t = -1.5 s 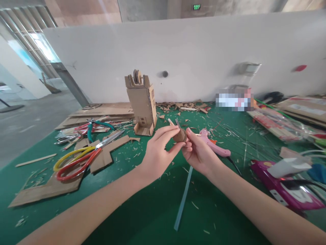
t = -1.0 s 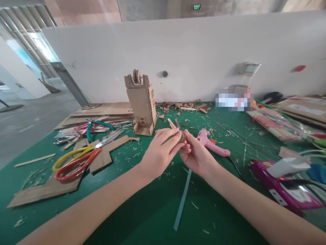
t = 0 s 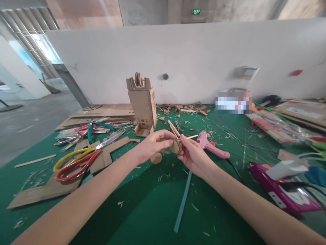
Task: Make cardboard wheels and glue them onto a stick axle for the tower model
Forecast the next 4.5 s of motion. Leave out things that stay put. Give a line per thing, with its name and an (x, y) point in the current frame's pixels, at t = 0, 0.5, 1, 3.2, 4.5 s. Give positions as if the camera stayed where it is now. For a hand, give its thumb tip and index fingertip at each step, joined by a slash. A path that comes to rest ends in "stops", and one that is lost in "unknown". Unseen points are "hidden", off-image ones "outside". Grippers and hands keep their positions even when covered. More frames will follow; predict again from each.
small cardboard disc: (176, 146) (149, 127) (142, 122) hidden (160, 126)
long thin wooden stick: (190, 137) (169, 122) (153, 106) hidden (179, 121)
teal-handled cutting pliers: (96, 127) (96, 127) (96, 127) (194, 128) (175, 131)
left hand: (174, 141)/(175, 139) (161, 127)/(160, 124) (145, 114)/(146, 114) (177, 149)/(175, 141) (163, 132)/(166, 118)
right hand: (180, 135)/(179, 142) (178, 144)/(179, 142) (177, 141)/(177, 138) (191, 119)/(185, 121) (165, 132)/(166, 133)

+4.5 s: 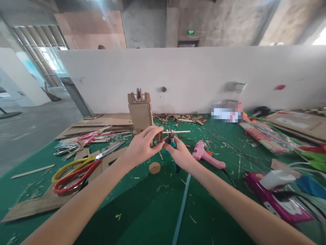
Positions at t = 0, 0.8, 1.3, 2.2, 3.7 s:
small cardboard disc: (158, 137) (158, 139) (157, 139) (158, 140) (153, 131)
teal-handled cutting pliers: (172, 142) (171, 142) (171, 142) (171, 144) (159, 146)
left hand: (161, 143)/(164, 130) (162, 144)/(164, 131) (162, 144)/(163, 132) (162, 146)/(164, 134) (159, 138)/(152, 121)
right hand: (164, 143)/(164, 143) (164, 145)/(164, 144) (165, 145)/(164, 144) (164, 146)/(163, 145) (149, 141)/(150, 144)

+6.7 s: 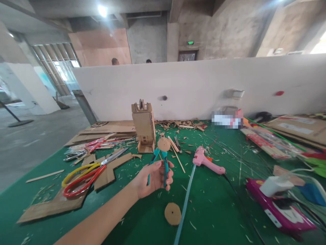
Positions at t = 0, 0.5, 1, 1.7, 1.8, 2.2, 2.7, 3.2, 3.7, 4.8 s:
small cardboard disc: (164, 144) (165, 127) (169, 129) (167, 126) (163, 129) (163, 135) hidden hidden hidden (152, 149)
teal-handled cutting pliers: (161, 160) (163, 142) (168, 140) (169, 139) (166, 140) (165, 145) (166, 144) (164, 144) (183, 123) hidden
left hand: (161, 162)/(172, 167) (161, 141)/(176, 150) (158, 136)/(169, 144) (166, 138)/(169, 145) (162, 139)/(167, 147) (157, 147)/(164, 150) (161, 147)/(166, 151) (156, 144)/(164, 145) (212, 193)/(208, 173) (155, 153)/(153, 146)

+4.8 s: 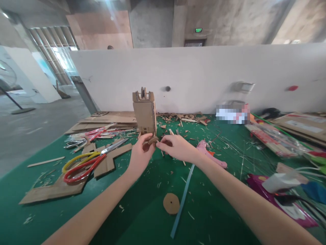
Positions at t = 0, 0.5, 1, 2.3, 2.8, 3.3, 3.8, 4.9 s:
small cardboard disc: (152, 140) (159, 150) (149, 142) (158, 143) (159, 144) (159, 144) (157, 144) (161, 150)
short wooden stick piece: hidden (165, 152) (165, 169) stops
pink hot glue gun: (205, 150) (205, 150) (205, 150) (180, 159) (180, 159) (180, 159) (183, 158) (209, 147)
left hand: (156, 144)/(154, 137) (158, 154)/(161, 148) (154, 142)/(154, 139) (158, 147)/(157, 141) (158, 147)/(157, 142) (159, 147)/(158, 142) (157, 146)/(156, 143) (162, 151)/(161, 149)
right hand: (158, 142)/(162, 150) (164, 155)/(164, 161) (176, 160)/(180, 159) (176, 162)/(182, 166) (176, 162)/(182, 168) (175, 165)/(179, 165) (179, 163)/(181, 163) (201, 151)/(217, 166)

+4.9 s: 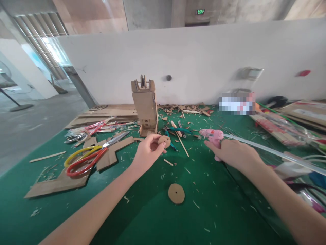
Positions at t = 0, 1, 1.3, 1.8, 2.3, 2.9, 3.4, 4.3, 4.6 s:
small cardboard disc: (164, 142) (157, 136) (162, 140) (165, 143) (166, 143) (168, 145) (168, 147) (171, 146) (172, 145)
short wooden stick piece: (169, 162) (161, 161) (184, 138) (182, 139) (182, 138) (178, 144) (175, 145) hidden hidden
pink hot glue gun: (214, 137) (209, 146) stops
left hand: (165, 143)/(165, 141) (159, 137)/(157, 136) (163, 141)/(161, 138) (166, 144)/(164, 141) (167, 144)/(164, 141) (168, 147)/(167, 143) (169, 150)/(170, 146) (170, 153)/(171, 146) (168, 141)/(168, 139)
right hand: (205, 142)/(222, 157) (165, 161)/(166, 166) (184, 135)/(184, 131) (184, 137)/(186, 139) (181, 140)/(182, 139) (180, 145)/(177, 144) (181, 147)/(176, 149) (179, 144)/(177, 144) (179, 143)/(177, 142)

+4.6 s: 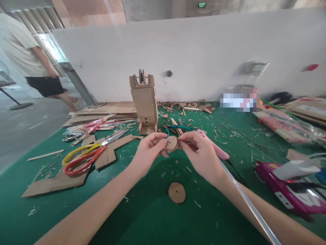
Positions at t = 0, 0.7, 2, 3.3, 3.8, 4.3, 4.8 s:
small cardboard disc: (172, 143) (163, 136) (167, 141) stops
pink hot glue gun: (211, 143) hidden (197, 150) (196, 152) (198, 152) stops
left hand: (168, 139)/(168, 137) (163, 136)/(162, 134) (168, 142)/(165, 141) stops

